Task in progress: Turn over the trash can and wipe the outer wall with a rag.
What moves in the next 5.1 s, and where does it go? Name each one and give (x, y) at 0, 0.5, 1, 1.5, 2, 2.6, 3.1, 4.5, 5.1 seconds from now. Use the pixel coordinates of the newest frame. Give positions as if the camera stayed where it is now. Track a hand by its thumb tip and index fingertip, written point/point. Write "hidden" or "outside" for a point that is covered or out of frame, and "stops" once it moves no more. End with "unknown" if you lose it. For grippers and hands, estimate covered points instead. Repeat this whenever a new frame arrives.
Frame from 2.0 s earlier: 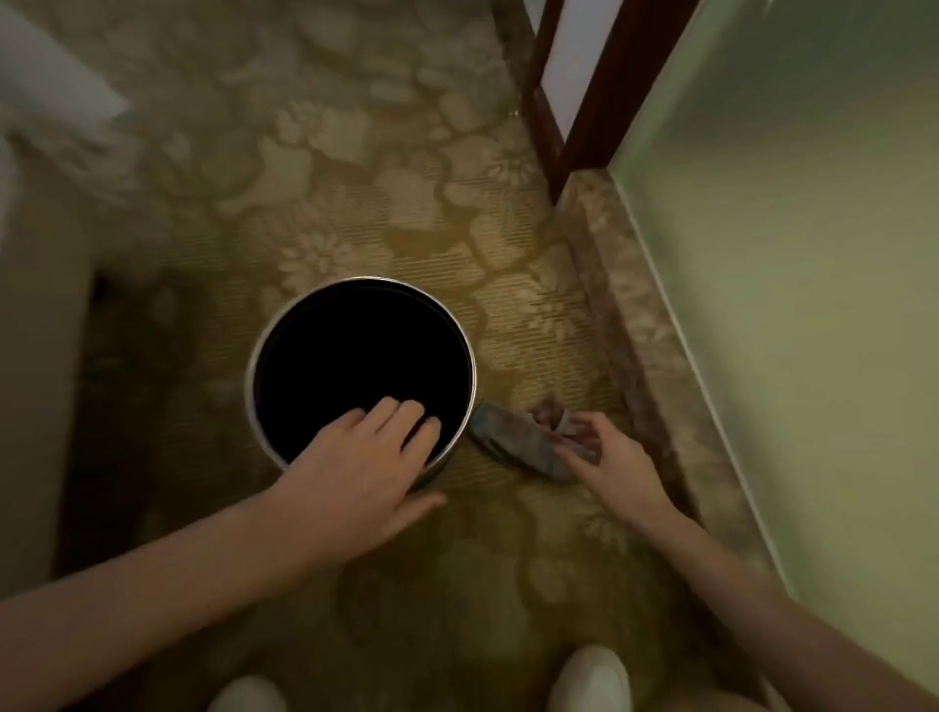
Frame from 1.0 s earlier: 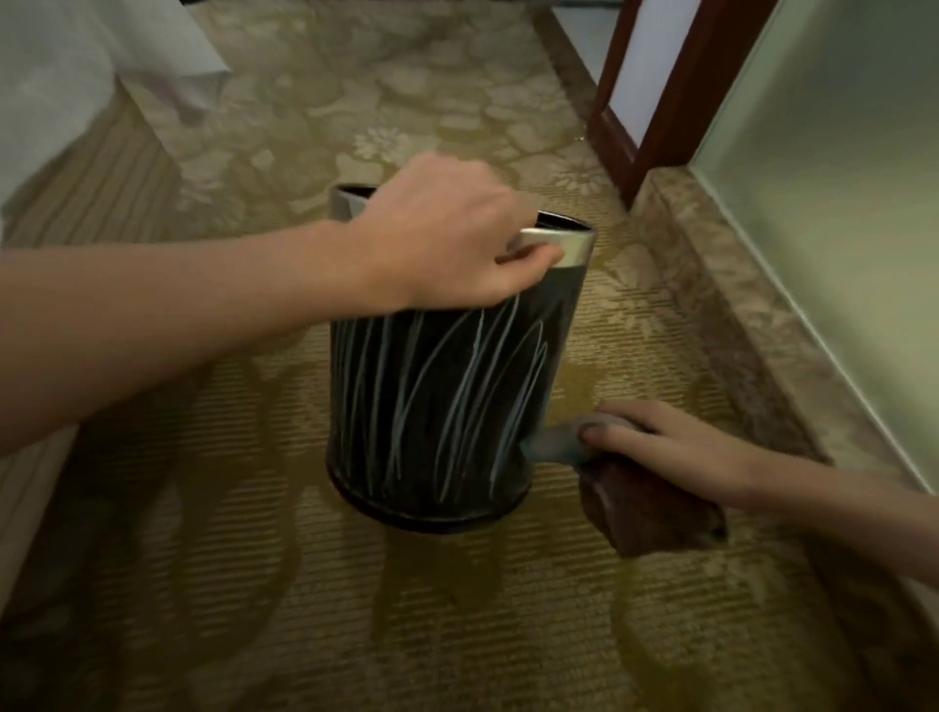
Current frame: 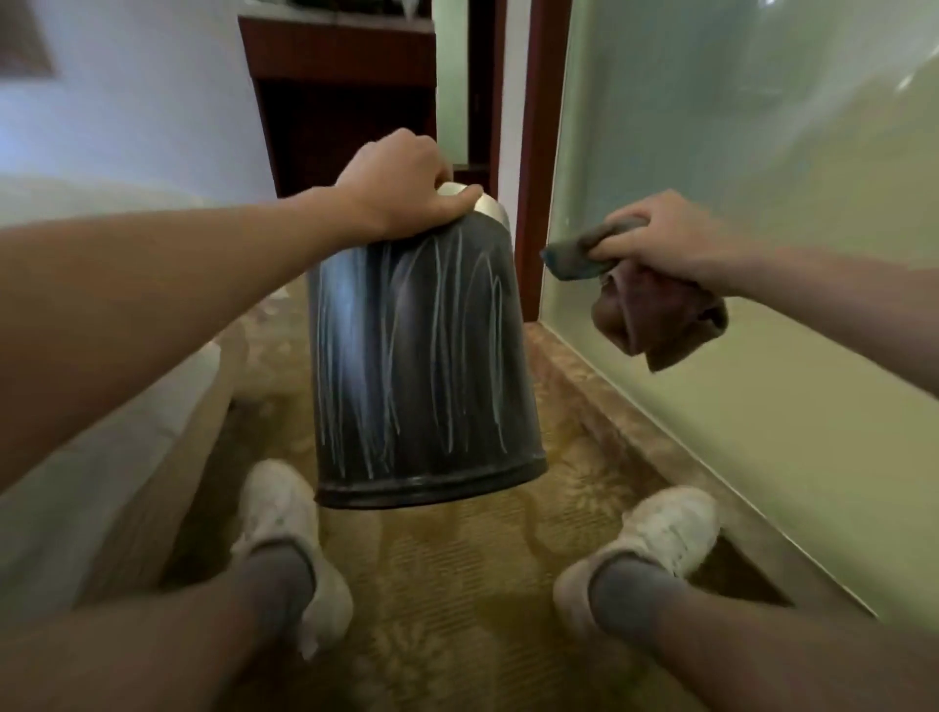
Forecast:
black trash can with metal rim: (420, 352) (428, 409) (423, 421) (423, 417) (420, 416) (419, 414) (415, 407) (422, 411) (422, 410)
stained grey-pink rag: (646, 298) (591, 331) (481, 358) (461, 369) (450, 395) (478, 352) (447, 424) (457, 386) (437, 393)
left hand: (483, 189)/(424, 218) (480, 281)/(439, 300) (458, 333)/(436, 350) (444, 329)/(440, 345) (435, 330)/(429, 347) (436, 326)/(433, 342) (425, 324)/(418, 339) (444, 323)/(444, 336) (444, 320)/(442, 335)
right hand: (587, 258)/(584, 255) (552, 305)/(534, 299) (474, 352)/(465, 344) (453, 379)/(451, 370) (443, 399)/(440, 390) (452, 321)/(450, 320) (421, 397)/(417, 388) (440, 363)/(441, 347) (424, 395)/(420, 382)

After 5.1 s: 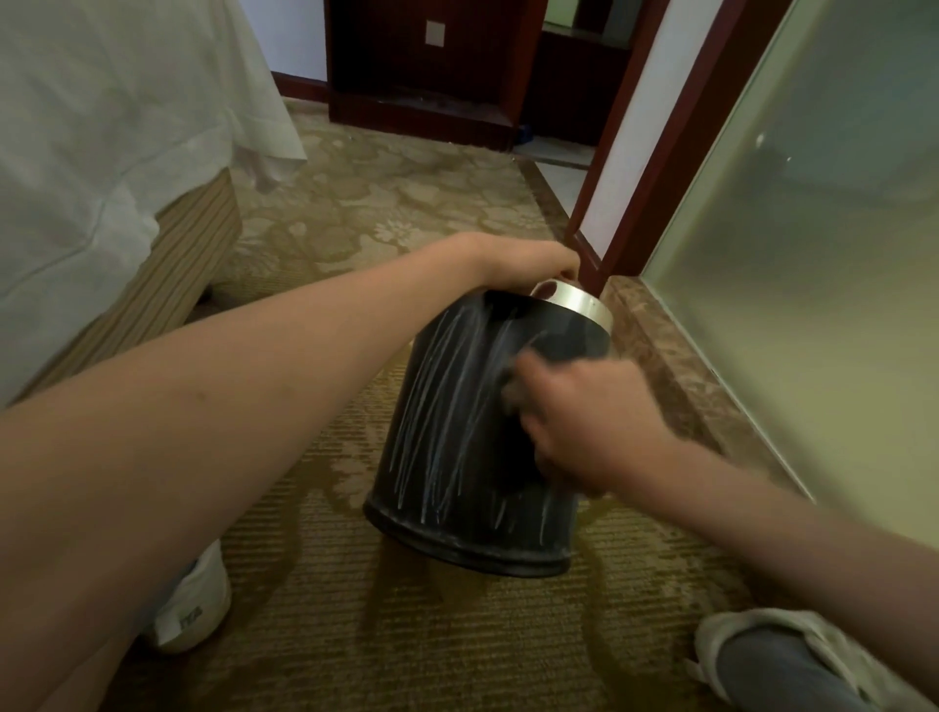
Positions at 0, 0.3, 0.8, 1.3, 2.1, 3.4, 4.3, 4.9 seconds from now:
black trash can with metal rim: (487, 423) (491, 429) (499, 432) (495, 435) (504, 435) (492, 412) (507, 434) (524, 445)
stained grey-pink rag: (531, 418) (562, 388) (555, 401) (548, 419) (500, 466) (527, 515) (513, 523) (556, 431)
left hand: (572, 275)/(560, 303) (562, 297)/(561, 316) (573, 299)/(580, 316) (574, 296)/(581, 316) (599, 296)/(582, 313) (560, 277)/(552, 300) (573, 291)/(555, 311) (599, 304)/(589, 326)
right hand: (508, 420)/(502, 385) (548, 342)/(561, 317) (538, 412)/(545, 382) (543, 412)/(550, 380) (502, 510)/(493, 466) (539, 534)/(534, 512) (533, 540)/(523, 514) (547, 410)/(538, 378)

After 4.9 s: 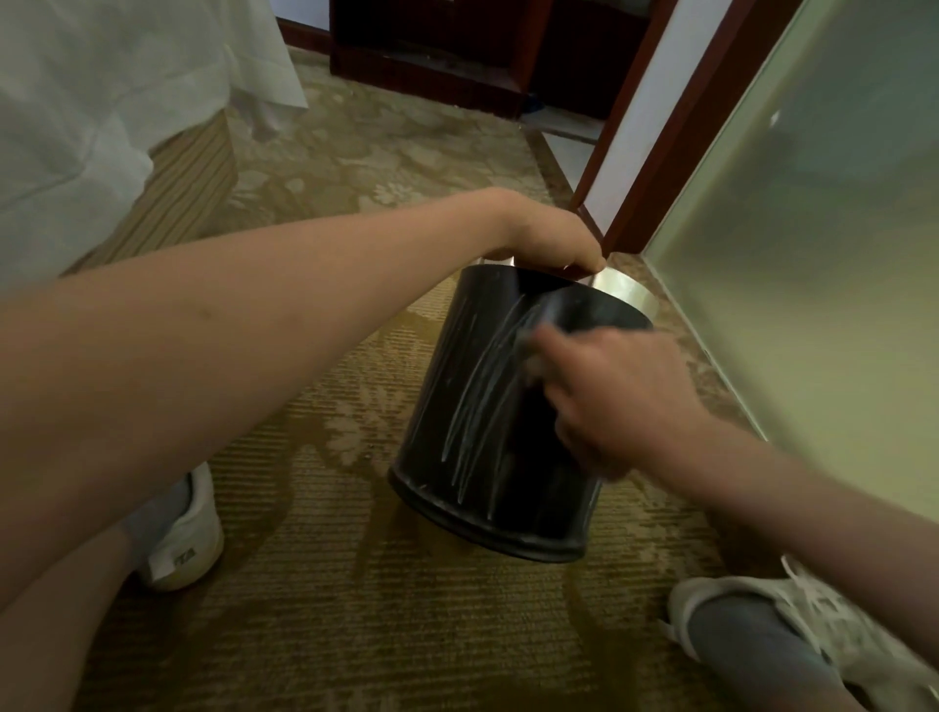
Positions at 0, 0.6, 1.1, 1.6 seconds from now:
stained grey-pink rag: (552, 393) (581, 356) (547, 345) (528, 339)
left hand: (602, 271)/(591, 293) (609, 268)/(593, 296) (618, 269)/(597, 287) (623, 273)/(599, 291)
right hand: (544, 372)/(537, 341) (582, 314)/(583, 291) (536, 354)/(537, 337) (536, 351)/(525, 335)

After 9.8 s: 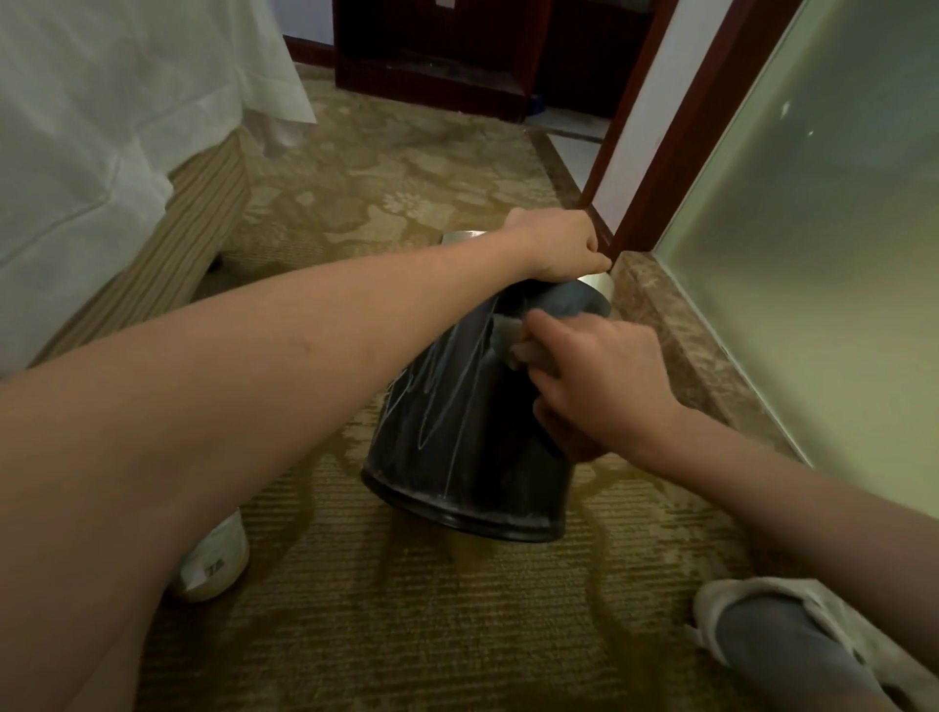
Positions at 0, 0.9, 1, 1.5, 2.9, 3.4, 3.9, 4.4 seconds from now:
black trash can with metal rim: (489, 393) (491, 404) (490, 402) (491, 397) (514, 385) (523, 388) (526, 389) (531, 393)
stained grey-pink rag: (543, 385) (477, 497) (478, 490) (487, 446) (493, 470) (491, 494) (482, 477) (482, 507)
left hand: (608, 255)/(573, 277) (582, 269)/(547, 294) (555, 254)/(534, 284) (533, 253)/(545, 265) (583, 263)/(588, 266) (593, 268)/(594, 266) (604, 274)/(599, 274) (617, 281)/(607, 282)
right hand: (537, 357)/(536, 334) (489, 505)/(503, 507) (489, 502)/(506, 504) (518, 441)/(516, 432) (510, 504)/(511, 494) (508, 514)/(517, 512) (499, 507)/(499, 493) (505, 537)/(497, 516)

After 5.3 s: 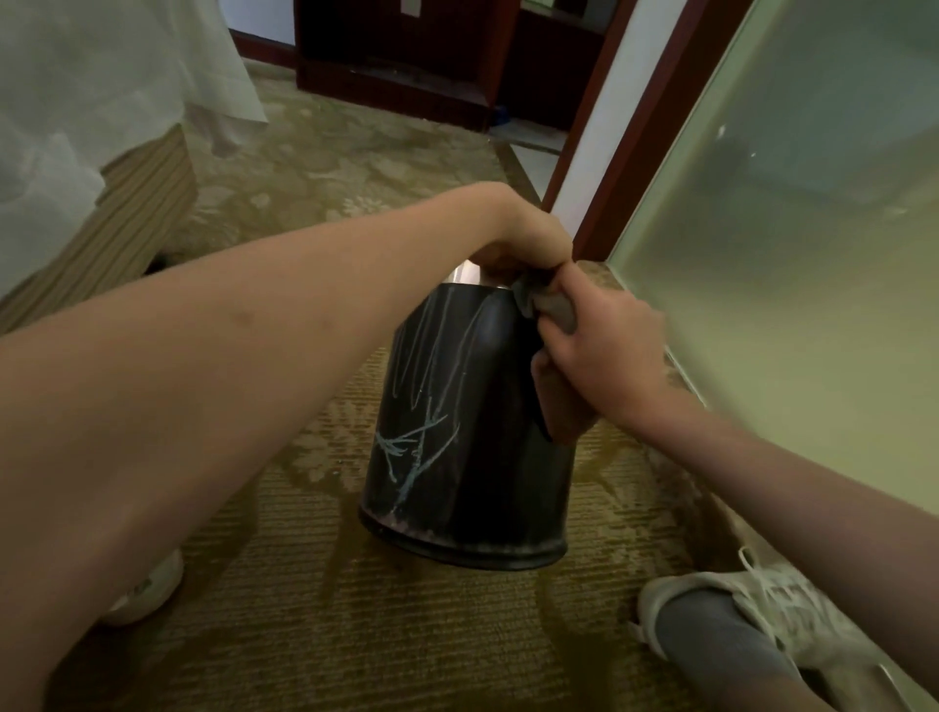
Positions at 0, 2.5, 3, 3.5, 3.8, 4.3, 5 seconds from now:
stained grey-pink rag: (553, 360) (650, 505) (665, 456) (680, 406) (633, 404) (590, 404) (551, 337)
right hand: (542, 316)/(551, 295) (696, 439)/(665, 439) unknown

